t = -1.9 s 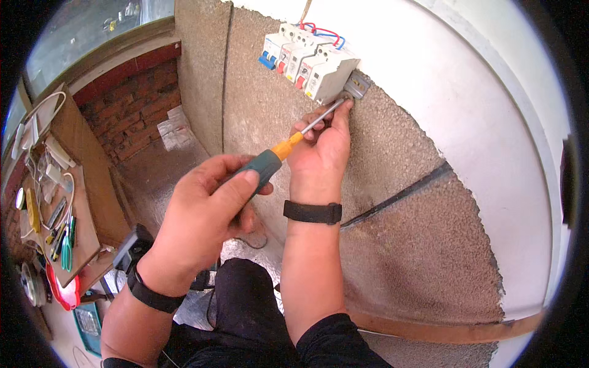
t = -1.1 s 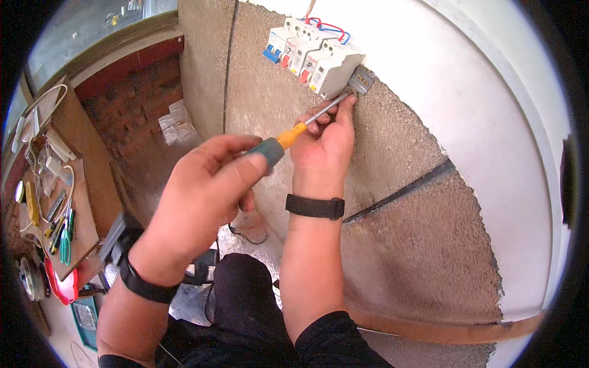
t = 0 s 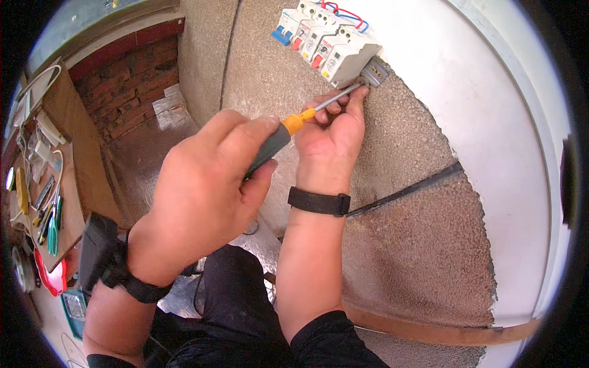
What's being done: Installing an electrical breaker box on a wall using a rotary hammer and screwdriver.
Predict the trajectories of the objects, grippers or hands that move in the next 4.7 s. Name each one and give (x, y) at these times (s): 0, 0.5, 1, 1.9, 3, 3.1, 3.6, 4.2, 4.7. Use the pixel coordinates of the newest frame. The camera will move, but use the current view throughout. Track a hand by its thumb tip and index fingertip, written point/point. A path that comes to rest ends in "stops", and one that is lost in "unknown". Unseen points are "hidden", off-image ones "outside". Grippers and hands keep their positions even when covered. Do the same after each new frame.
green and yellow screwdriver: (292, 125) (294, 134) (295, 136) (294, 139) (298, 139) (298, 138) (293, 128) (288, 125) (291, 133)
left hand: (263, 156)/(262, 122) (276, 159)/(273, 143) (276, 164)/(274, 148) (278, 167)/(276, 149) (280, 168)/(282, 152) (280, 167)/(283, 152) (267, 169)/(267, 137) (267, 164)/(269, 126) (269, 168)/(269, 132)
right hand: (367, 90)/(351, 93) (364, 92)/(347, 94) (366, 103)/(382, 87) (397, 79)/(397, 76) (394, 80)/(394, 74) (395, 81)/(395, 73) (395, 79)/(395, 71) (393, 73)/(394, 68) (397, 80)/(395, 73)

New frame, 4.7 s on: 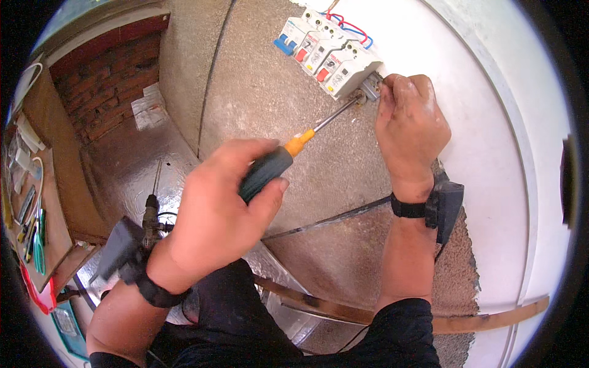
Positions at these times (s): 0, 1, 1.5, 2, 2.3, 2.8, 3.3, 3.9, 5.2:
green and yellow screwdriver: (294, 147) (297, 144) (240, 191) (195, 230) (189, 236) (161, 267) (140, 284) (137, 282) (135, 285)
left hand: (271, 182)/(271, 145) (280, 170)/(271, 149) (225, 225)/(222, 190) (189, 260)/(180, 232) (181, 266)/(173, 239) (159, 289)/(149, 268) (141, 302)/(131, 289) stops
right hand: (393, 95)/(392, 88) (391, 94)/(391, 88) (389, 91)/(389, 89) (388, 89)/(387, 88) (388, 89)/(388, 84) (349, 171)/(352, 164) (211, 274)/(215, 258) (328, 94)/(349, 60) (341, 103)/(362, 70)

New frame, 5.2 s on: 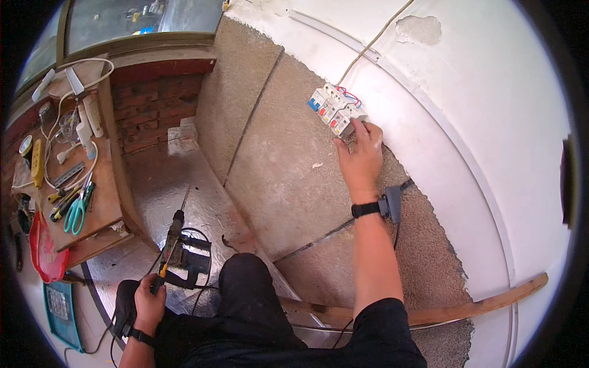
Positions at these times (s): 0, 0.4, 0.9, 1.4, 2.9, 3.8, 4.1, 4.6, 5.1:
green and yellow screwdriver: (163, 272) (165, 272) (165, 273) (194, 253) (339, 199) (252, 204) (276, 196) (309, 163) (313, 158)
left hand: (162, 289)/(155, 278) (163, 289)/(157, 277) (163, 289)/(157, 278) (192, 272)/(184, 253) (322, 119)/(316, 106) (237, 226)/(231, 206) (254, 223)/(253, 199) (289, 190)/(294, 166) (290, 184)/(297, 161)
right hand: (344, 141)/(355, 121) (340, 174)/(350, 161) (336, 159)/(349, 145) (253, 210)/(256, 199) (326, 191)/(322, 198) (259, 189)/(247, 189) (296, 184)/(284, 178) (325, 153)/(310, 150) (328, 150)/(313, 147)

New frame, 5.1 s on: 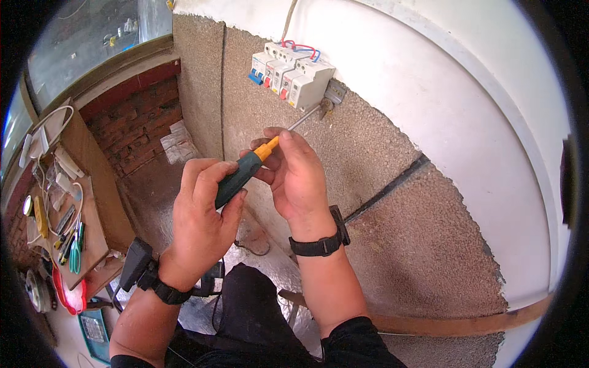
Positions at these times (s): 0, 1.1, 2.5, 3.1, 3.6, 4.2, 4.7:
green and yellow screwdriver: (263, 152) (260, 136) (262, 148) (266, 153) (265, 156) (263, 161) (260, 158)
left hand: (237, 195)/(231, 167) (218, 169)/(235, 153) (214, 174)/(228, 182) (223, 182)/(218, 167) (225, 189)/(218, 168) (226, 181)/(235, 188) (220, 173)/(234, 184)
right hand: (287, 133)/(267, 134) (292, 123)/(274, 119) (274, 139)/(258, 138) (276, 147)/(259, 144) (271, 148)/(257, 149) (277, 146)/(273, 146) (318, 121)/(324, 120)

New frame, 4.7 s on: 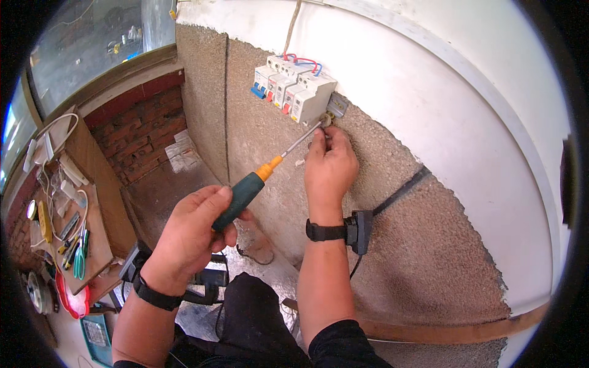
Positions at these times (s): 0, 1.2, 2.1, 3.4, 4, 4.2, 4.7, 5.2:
green and yellow screwdriver: (264, 172) (265, 168) (261, 166) (257, 171) (231, 249) (232, 255) (227, 271) (188, 262)
long screw with washer: (325, 121) hidden (326, 121) (322, 121) (299, 193) (303, 196) (313, 191) (225, 253)
left hand: (224, 187)/(238, 197) (236, 203)/(233, 186) (213, 183)/(216, 173) (217, 187)/(224, 184) (204, 265)/(209, 251) (206, 274)/(210, 260) (213, 295)/(214, 270) (218, 272)/(208, 258)

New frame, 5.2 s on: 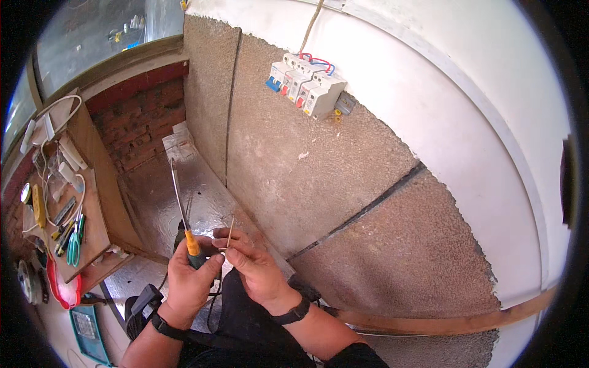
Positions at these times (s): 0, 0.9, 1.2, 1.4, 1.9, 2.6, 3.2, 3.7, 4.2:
green and yellow screwdriver: (192, 247) (180, 256) (166, 257) (160, 255) (159, 256) (163, 258) (162, 259) (162, 258) (172, 255)
long screw with washer: (229, 238) (208, 255) (195, 257) (189, 254) (190, 256) (195, 258) (193, 259) (194, 256) (203, 254)
left hand: (222, 256)/(213, 243) (199, 267)/(201, 264) (188, 268)/(188, 266) (181, 266)/(181, 263) (179, 269)/(181, 264) (185, 272)/(185, 266) (182, 272)/(184, 267) (183, 271)/(184, 266) (193, 267)/(194, 264)
right hand: (228, 254)/(214, 242) (214, 251)/(202, 259) (271, 185)/(256, 186) (335, 131)/(323, 128) (346, 119)/(338, 118) (339, 114)/(338, 117) stops

